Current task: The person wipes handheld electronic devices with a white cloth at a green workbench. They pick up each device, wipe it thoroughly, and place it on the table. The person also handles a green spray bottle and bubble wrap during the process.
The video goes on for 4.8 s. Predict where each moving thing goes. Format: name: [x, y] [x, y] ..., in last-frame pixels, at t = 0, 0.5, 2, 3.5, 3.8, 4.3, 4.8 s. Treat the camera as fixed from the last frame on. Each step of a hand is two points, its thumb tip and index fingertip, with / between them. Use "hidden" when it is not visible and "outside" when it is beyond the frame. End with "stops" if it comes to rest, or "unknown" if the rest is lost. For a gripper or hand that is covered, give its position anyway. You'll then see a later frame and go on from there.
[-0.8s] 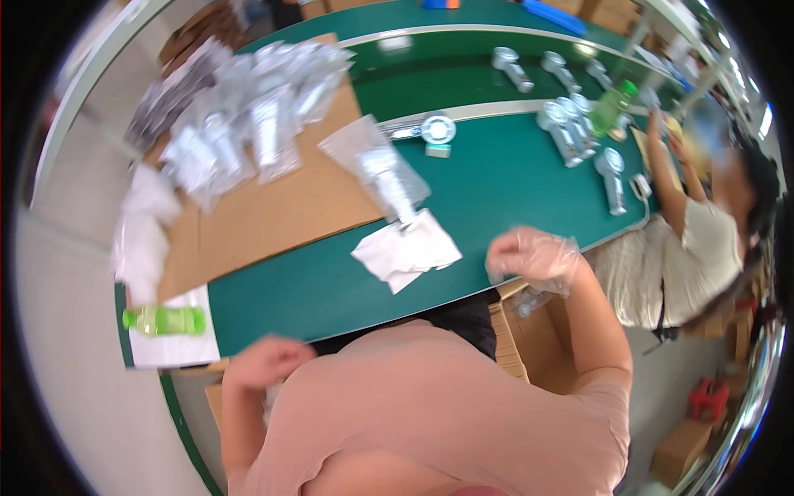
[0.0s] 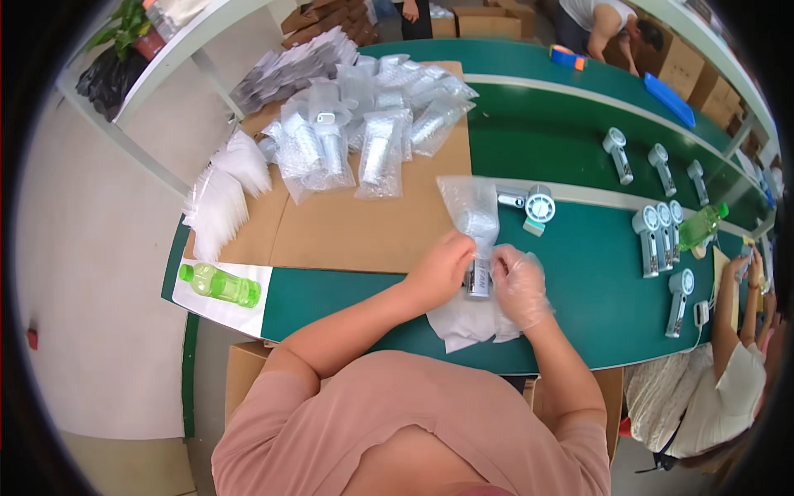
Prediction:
white wiping cloth: [469, 322] [469, 322] [469, 322] [486, 326] [482, 314] [478, 242] [476, 235]
green plastic bottle: [222, 285] [222, 285] [222, 285] [221, 281] [224, 273] [410, 288] [445, 293]
light blue handheld fan: [479, 250] [438, 235] [304, 141] stops
light blue handheld fan: [617, 154] [617, 154] [609, 151] [392, 238] stops
clear bubble wrap pouch: [471, 217] [436, 232] [304, 147] stops
left hand: [468, 254]/[468, 250] [389, 211]/[395, 205] [383, 204]/[382, 182] [259, 268]/[215, 275] [240, 272]/[220, 266] [415, 279]/[427, 283] [449, 271]/[461, 292]
right hand: [496, 258]/[499, 251] [472, 199]/[464, 184] [605, 189]/[620, 177] [512, 313]/[508, 308] [492, 284]/[484, 275] [498, 223]/[479, 215] [491, 233]/[482, 231]

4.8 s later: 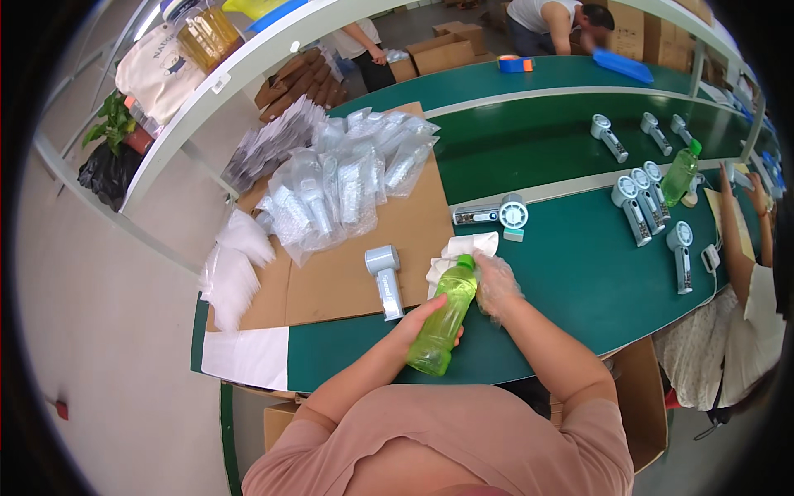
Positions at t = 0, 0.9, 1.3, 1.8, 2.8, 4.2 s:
white wiping cloth: [462, 257] [454, 266] [452, 263] [469, 270] [391, 265] [441, 272]
green plastic bottle: [444, 316] [423, 322] [427, 325] [307, 307] [237, 343] [237, 343]
light blue handheld fan: [385, 278] [385, 278] [385, 278] [385, 278] [396, 292] [414, 278]
left hand: [442, 295]/[460, 312] [422, 304]/[439, 319] [423, 303]/[442, 318] [315, 318]/[304, 294] [336, 332]/[327, 329] [418, 325]/[410, 305]
right hand: [476, 251]/[469, 252] [470, 252]/[455, 257] [471, 251]/[457, 254] [479, 248]/[463, 246] [376, 261]/[379, 237] [441, 244]/[419, 244]

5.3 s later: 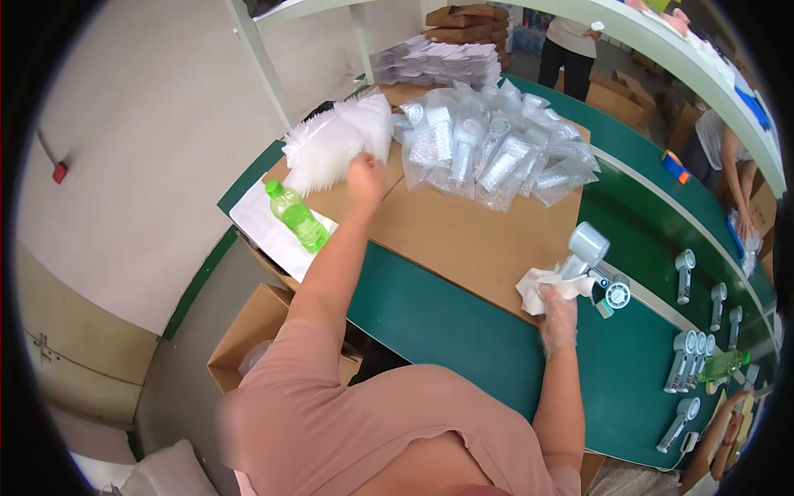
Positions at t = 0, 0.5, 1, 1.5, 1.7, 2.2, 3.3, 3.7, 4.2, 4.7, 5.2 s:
white wiping cloth: [546, 289] [543, 290] [540, 291] [543, 295] [542, 293] [512, 320] [506, 303] [492, 306] [492, 304] [498, 306] [542, 327]
light blue handheld fan: [581, 254] [579, 253] [575, 252] [563, 253] [562, 254] [516, 273] [532, 271] [522, 272] [521, 282] [527, 287] [522, 277]
clear bubble wrap pouch: hidden [348, 136] [461, 187] [451, 224] [446, 232] [453, 238] [565, 203] [528, 196] [535, 245] [527, 292] [524, 275]
left hand: [381, 166]/[379, 165] [360, 148]/[356, 143] [483, 225]/[483, 217] [457, 261]/[451, 256] [449, 255]/[447, 255] [470, 263]/[467, 264] [507, 264]/[515, 254] [486, 244]/[486, 235] [508, 264]/[511, 258] [495, 261]/[503, 261] [512, 208]/[510, 215]
right hand: [541, 286]/[552, 273] [541, 285]/[546, 275] [538, 289]/[540, 277] [544, 285]/[543, 278] [542, 282]/[544, 276] [528, 295]/[519, 288] [525, 281]/[508, 280] [520, 283]/[498, 279] [506, 286]/[497, 287] [504, 316]/[507, 304] [542, 317]/[553, 290]

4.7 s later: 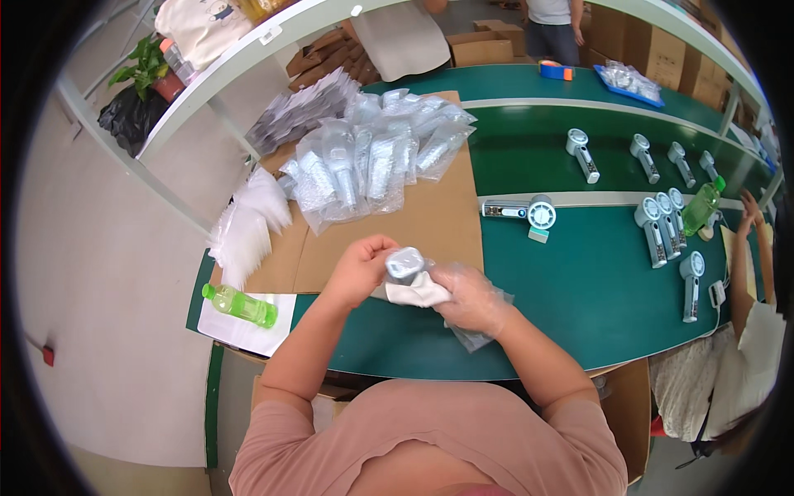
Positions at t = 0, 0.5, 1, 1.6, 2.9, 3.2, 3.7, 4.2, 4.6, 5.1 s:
white wiping cloth: [418, 291] [464, 288] [529, 239] [570, 168] [488, 215] [428, 250] [428, 248] [462, 241] [463, 274] [463, 269]
light blue handheld fan: [404, 264] [405, 258] [349, 171] [315, 174] stops
light blue handheld fan: [582, 154] [582, 154] [582, 154] [567, 147] [418, 260] [424, 288] [432, 270] [465, 238] [479, 236] [479, 224]
clear bubble wrap pouch: [402, 269] [405, 256] [349, 174] [315, 180] stops
left hand: [395, 255]/[403, 252] [383, 204]/[385, 211] [347, 217]/[344, 201] [381, 279]/[381, 269] [410, 294]/[397, 266] [429, 312]/[413, 285] [432, 307]/[412, 288] [451, 306]/[442, 292] [356, 253]/[358, 251] [271, 225]/[266, 227]
right hand: [429, 297]/[426, 285] [457, 279]/[454, 250] [571, 219]/[548, 210] [560, 162]/[577, 151] [499, 209]/[482, 194] [431, 259]/[430, 236] [455, 236]/[432, 239] [459, 238]/[456, 231] [460, 281]/[464, 265] [459, 276]/[464, 271]

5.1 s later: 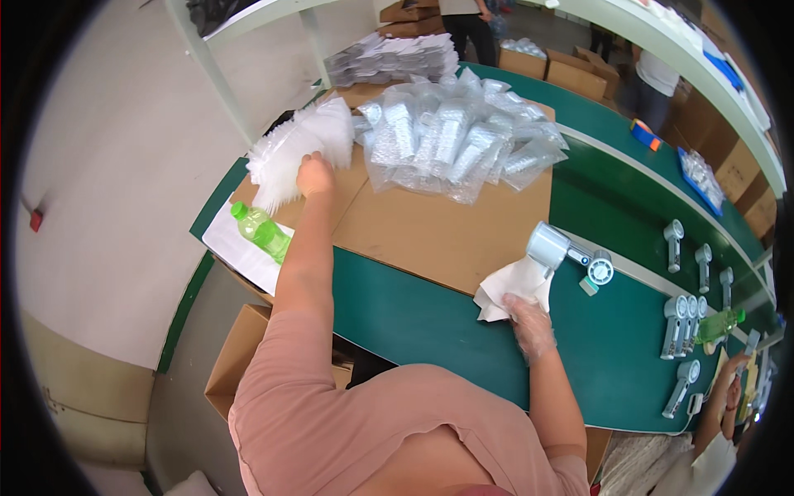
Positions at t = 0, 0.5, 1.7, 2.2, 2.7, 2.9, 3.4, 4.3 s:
white wiping cloth: [511, 289] [513, 292] [480, 314] [491, 301] [494, 304] [490, 302] [487, 314] [505, 313]
light blue handheld fan: [543, 254] [511, 249] [477, 299] [502, 263] [506, 262] [502, 263] [488, 287] [485, 304]
clear bubble wrap pouch: [304, 149] [419, 238] [431, 222] [508, 185] [499, 224] [498, 229] [468, 246] [483, 325]
left hand: [326, 161]/[320, 161] [446, 275]/[441, 266] [478, 264]/[477, 263] [481, 257]/[480, 246] [495, 278]/[498, 276] [490, 287]/[489, 282] [485, 273]/[489, 270] [475, 281]/[471, 288]
right hand: [507, 295]/[508, 290] [509, 298]/[505, 291] [480, 300]/[474, 299] [515, 278]/[500, 270] [519, 281]/[502, 275] [519, 279]/[502, 273] [513, 292]/[492, 297] [519, 315]/[501, 296]

